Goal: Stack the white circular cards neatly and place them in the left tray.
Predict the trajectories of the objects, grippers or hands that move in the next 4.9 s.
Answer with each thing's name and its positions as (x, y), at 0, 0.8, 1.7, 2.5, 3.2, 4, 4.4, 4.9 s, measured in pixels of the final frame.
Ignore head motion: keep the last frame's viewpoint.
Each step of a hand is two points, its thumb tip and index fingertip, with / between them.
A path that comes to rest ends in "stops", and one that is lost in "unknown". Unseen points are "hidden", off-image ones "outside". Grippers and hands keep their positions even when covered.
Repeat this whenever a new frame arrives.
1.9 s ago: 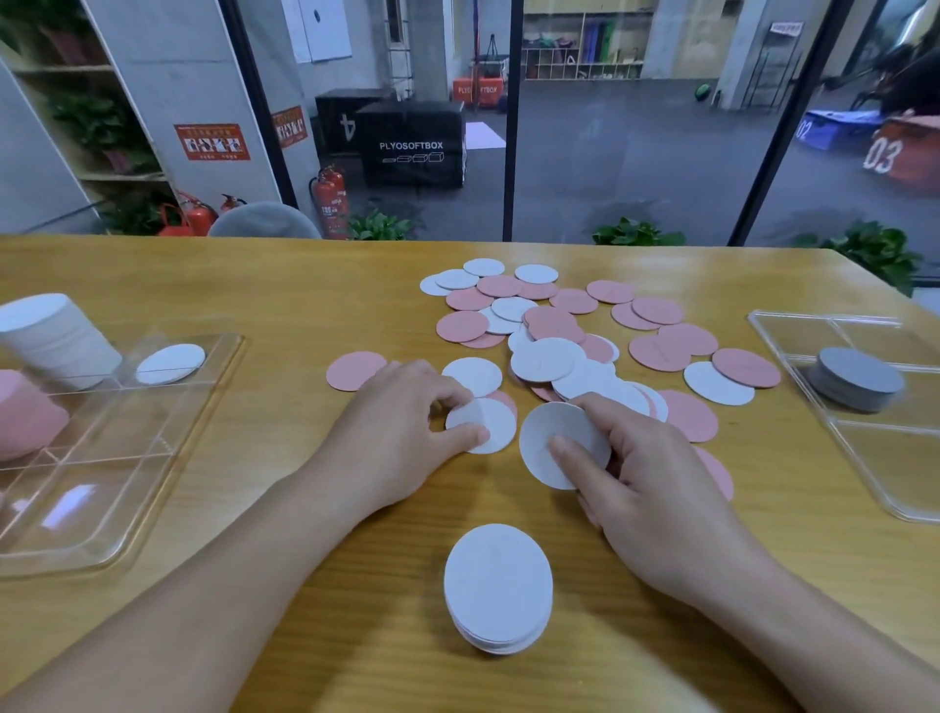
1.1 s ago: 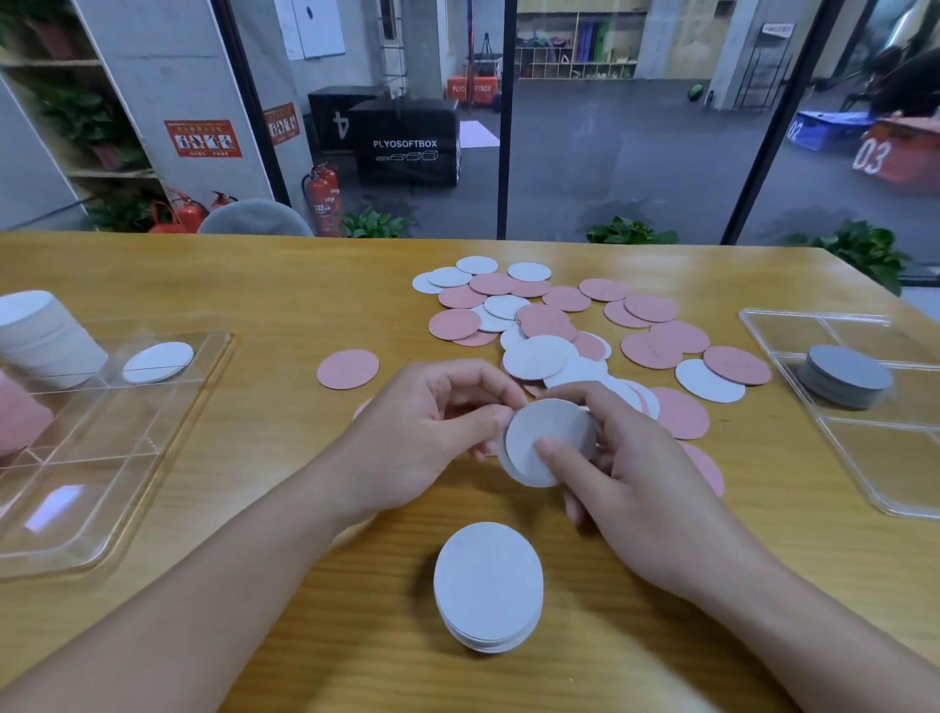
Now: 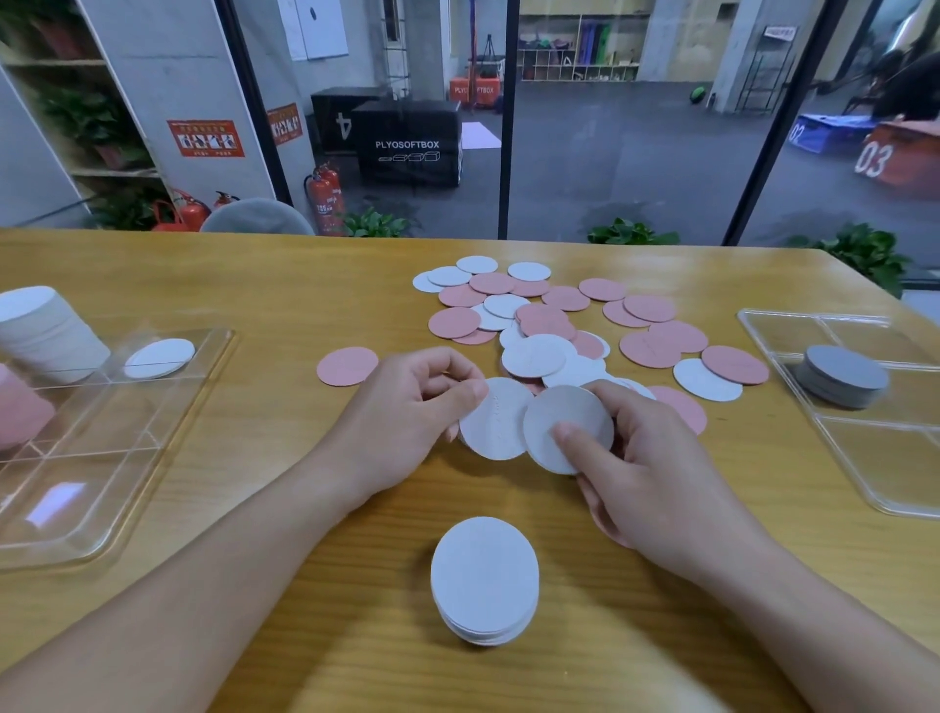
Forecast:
bunch of white round cards: (567, 429) (629, 393) (582, 396) (620, 399) (607, 409) (597, 408) (610, 407) (618, 404)
white round card: (538, 354) (538, 354) (508, 399) hidden hidden hidden hidden hidden
white round card: hidden hidden hidden (553, 402) (495, 416) (555, 416) hidden hidden
white round card: hidden hidden hidden hidden (537, 416) (533, 417) (532, 418) (518, 409)
left hand: (477, 383)/(470, 402) (534, 360)/(522, 350) (487, 370)/(490, 382) (538, 428)/(573, 403) (492, 403)/(486, 385) (521, 416)/(530, 378) (520, 401)/(522, 373) (511, 400)/(500, 379)
right hand: (569, 425)/(577, 447) (628, 393)/(630, 410) (582, 393)/(569, 397) (622, 396)/(609, 397) (610, 405)/(596, 411) (599, 403)/(585, 400) (616, 403)/(598, 402) (624, 400)/(610, 399)

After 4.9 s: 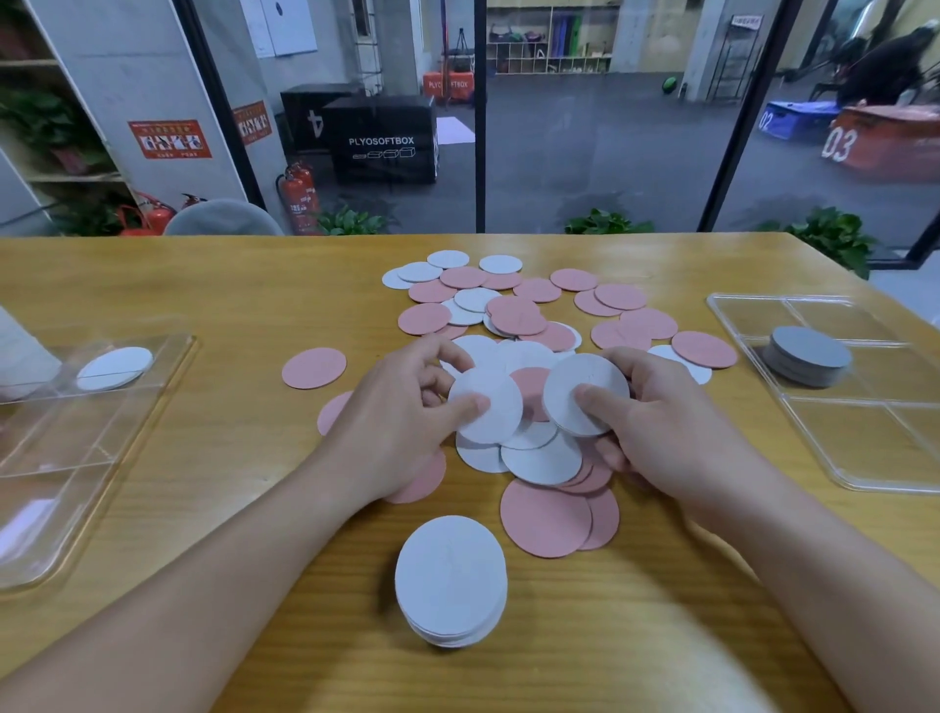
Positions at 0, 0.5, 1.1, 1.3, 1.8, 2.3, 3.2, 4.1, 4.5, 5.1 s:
bunch of white round cards: (585, 394) (578, 391) (579, 392) (583, 397) (573, 402) (563, 396) (575, 399) (562, 410) (548, 419) (555, 421)
white round card: (530, 434) (530, 434) (530, 434) (515, 424) (495, 409) (498, 404) hidden hidden hidden hidden
white round card: (542, 459) (542, 459) (542, 459) (542, 459) (542, 459) (542, 459) (542, 456) (490, 422) hidden hidden
left hand: (478, 396)/(466, 375) (480, 406)/(476, 375) (493, 406)/(499, 397) (537, 440)/(517, 400) (500, 405)/(486, 377) (470, 371)/(478, 380) (544, 468)/(513, 434) (466, 387)/(468, 397) (479, 402)/(507, 396) (504, 463)/(480, 414)
right hand: (590, 390)/(577, 390) (580, 387)/(564, 385) (584, 388)/(570, 391) (588, 398)/(579, 407) (580, 401)/(567, 407) (567, 391)/(554, 393) (580, 395)/(567, 399) (565, 402)/(551, 405) (556, 411)/(540, 412) (561, 411)/(541, 404)

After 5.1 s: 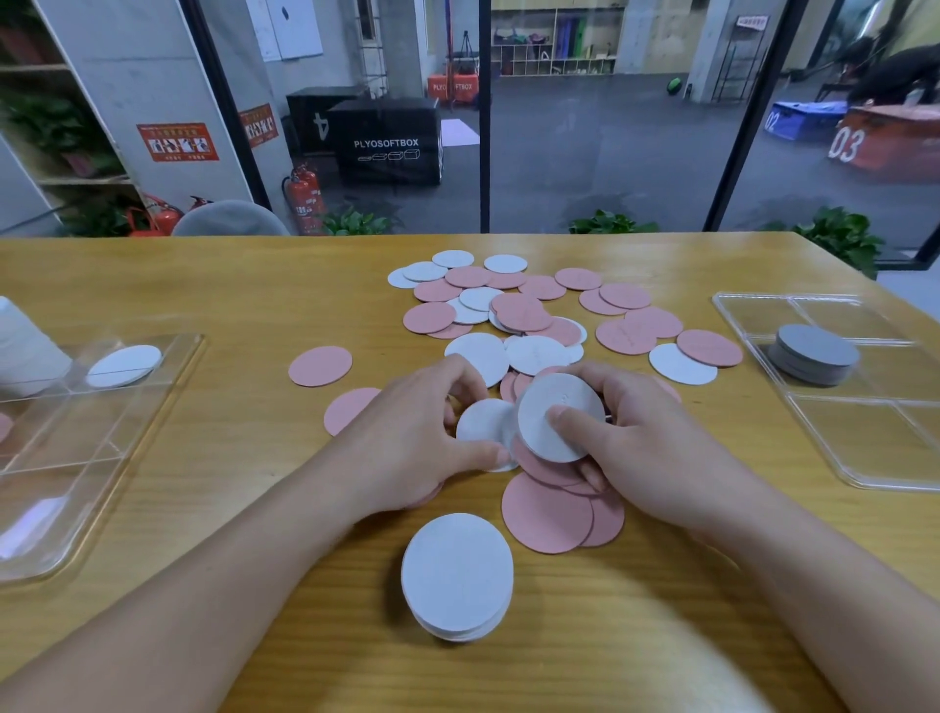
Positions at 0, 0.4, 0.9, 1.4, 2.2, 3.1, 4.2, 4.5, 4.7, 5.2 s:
white round card: (489, 434) (467, 404) (507, 417) hidden hidden hidden hidden hidden hidden hidden
white round card: (477, 357) (477, 357) (477, 357) (476, 360) (466, 399) hidden hidden hidden hidden hidden
white round card: hidden hidden hidden hidden (480, 361) hidden (458, 409) (471, 398) (496, 413) hidden
left hand: (509, 458)/(485, 409) (459, 349)/(459, 392) (479, 398)/(490, 371) (476, 373)/(478, 340) (447, 354)/(451, 384) (480, 392)/(505, 383) (477, 421)/(459, 390) (455, 359)/(463, 354) (469, 376)/(490, 384) (478, 371)/(524, 354)

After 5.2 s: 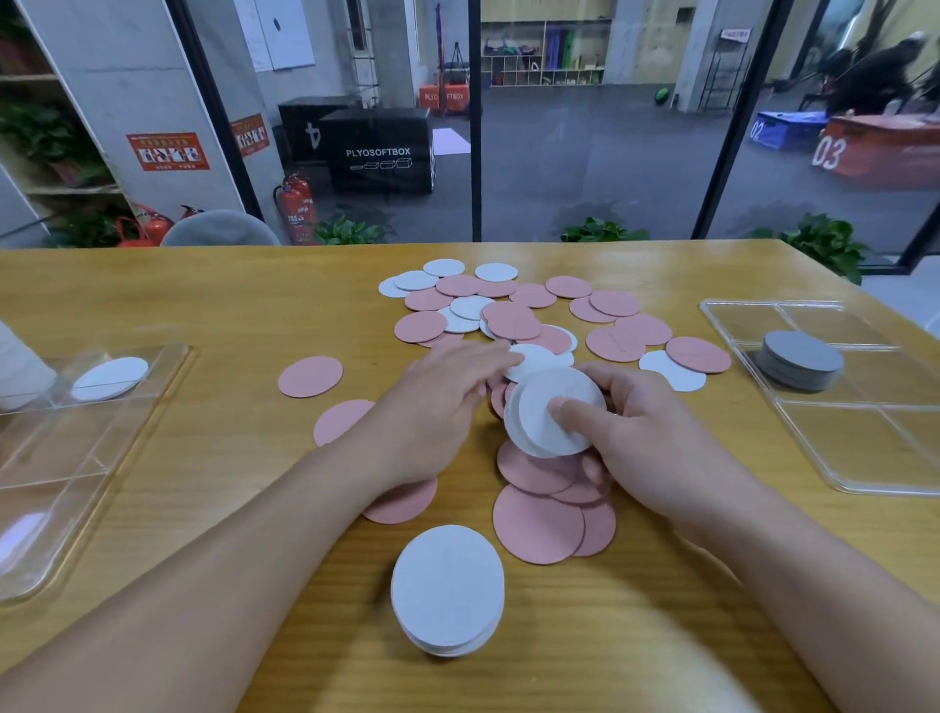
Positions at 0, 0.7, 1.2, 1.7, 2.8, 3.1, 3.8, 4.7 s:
bunch of white round cards: (555, 412) (559, 414) (545, 408) (487, 422) (439, 552) (446, 567) stops
white round card: (529, 362) (471, 405) (473, 436) hidden hidden hidden hidden hidden
pink round card: (510, 319) (510, 319) (510, 319) (510, 319) (510, 319) (510, 319) (510, 319) (484, 305)
left hand: (469, 381)/(514, 363) (480, 411)/(464, 378) (441, 401)/(448, 409) (451, 424)/(444, 427) (395, 529)/(398, 562) (405, 539)/(365, 597) (343, 486)/(375, 510) (524, 365)/(529, 343)
right hand: (560, 401)/(545, 400) (566, 403)/(553, 409) (552, 397)/(533, 395) (493, 427)/(490, 410) (471, 518)/(468, 529) (475, 530)/(478, 557) (551, 493)/(529, 516) (561, 385)/(567, 359)

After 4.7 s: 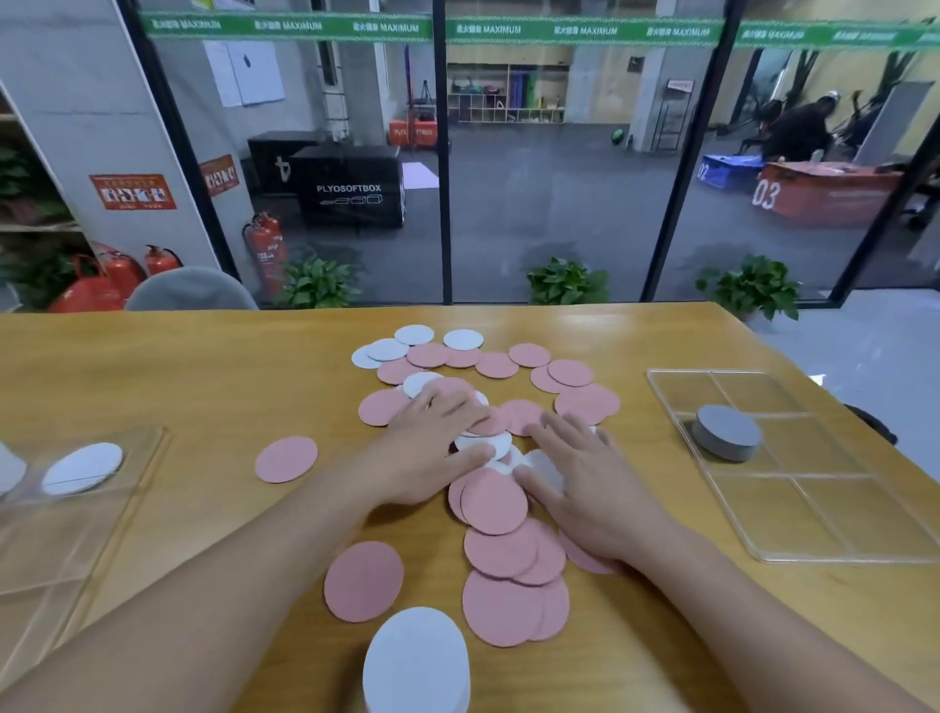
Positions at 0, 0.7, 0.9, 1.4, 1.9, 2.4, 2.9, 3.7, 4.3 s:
small bunch of white round cards: (540, 470) (512, 501) (511, 500) (521, 484) (516, 487) (510, 496) (505, 497) (496, 499) (489, 509)
white round card: hidden hidden hidden hidden hidden (374, 462) (361, 495) (384, 500) (442, 513)
pink round card: (449, 391) (326, 424) stops
left hand: (486, 448)/(491, 422) (423, 479)/(452, 467) (428, 494)/(453, 462) (408, 490)/(417, 458) (401, 488)/(401, 460) (388, 476)/(382, 443) (368, 454)/(367, 453) (368, 472)/(366, 480) (415, 492)/(419, 483)
right hand: (519, 467)/(526, 437) (514, 504)/(527, 468) (504, 514)/(509, 471) (521, 488)/(537, 504) (527, 475)/(509, 463) (522, 482)/(502, 478) (516, 484)/(501, 477) (516, 476)/(493, 482) (503, 489)/(506, 502)

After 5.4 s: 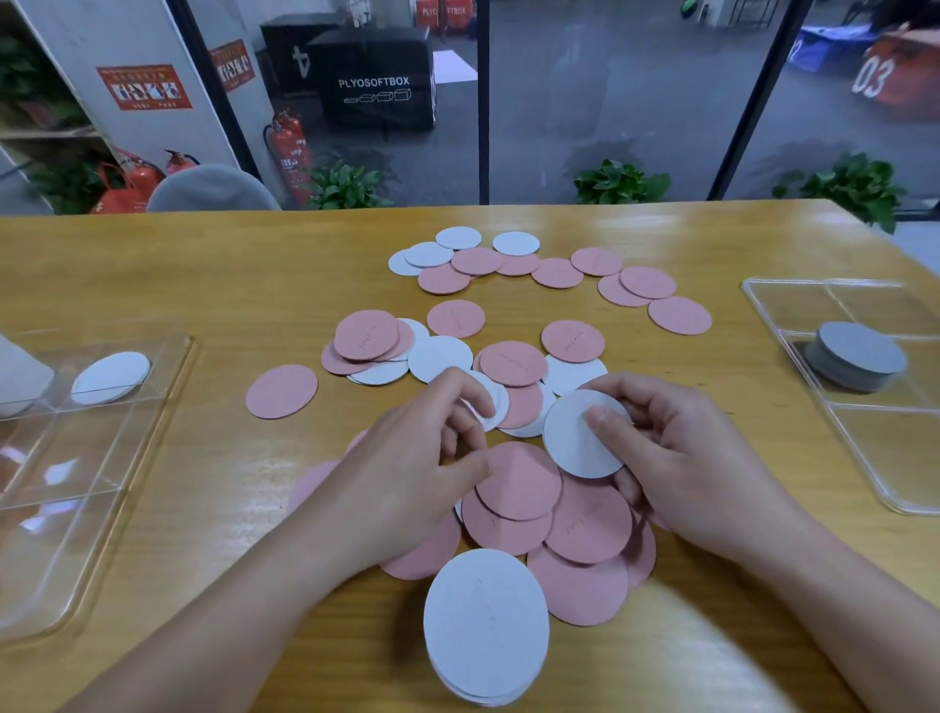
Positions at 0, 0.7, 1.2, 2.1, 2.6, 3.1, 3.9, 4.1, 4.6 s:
small bunch of white round cards: (587, 434) (585, 435) (583, 438) (581, 443) (598, 422) (576, 441) (583, 429) (565, 448) (565, 448)
white round card: hidden (498, 470) (507, 464) (452, 393) (514, 449) hidden hidden hidden hidden
white round card: hidden hidden hidden hidden (517, 482) (517, 482) (528, 465) hidden hidden
pink round card: (519, 481) (545, 481) (538, 474) stops
left hand: (491, 456)/(491, 423) (512, 524)/(496, 462) (540, 515)/(537, 437) (433, 371)/(435, 380) (489, 414)/(482, 429) (484, 421)/(523, 411) (490, 428)/(501, 424) (489, 431)/(532, 408) (467, 412)/(451, 363)
right hand: (606, 408)/(584, 415) (603, 412)/(584, 419) (598, 414)/(581, 420) (593, 420)/(574, 427) (617, 399)/(602, 413) (597, 415)/(575, 424) (607, 405)/(595, 416) (587, 426)/(560, 427) (585, 425)/(562, 430)

